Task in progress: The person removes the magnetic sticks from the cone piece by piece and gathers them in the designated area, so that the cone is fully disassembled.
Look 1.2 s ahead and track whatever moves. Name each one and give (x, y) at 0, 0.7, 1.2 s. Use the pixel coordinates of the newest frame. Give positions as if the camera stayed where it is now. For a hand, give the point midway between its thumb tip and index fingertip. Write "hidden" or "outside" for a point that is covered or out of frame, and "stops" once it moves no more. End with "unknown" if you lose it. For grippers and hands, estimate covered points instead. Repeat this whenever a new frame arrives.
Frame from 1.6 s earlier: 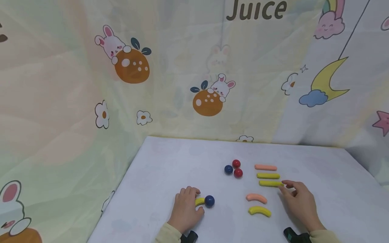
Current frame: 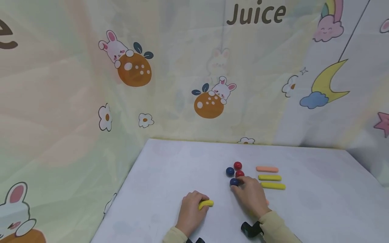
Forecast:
left hand: (210, 204) (197, 191) (194, 190)
right hand: (236, 184) (225, 194) (214, 213)

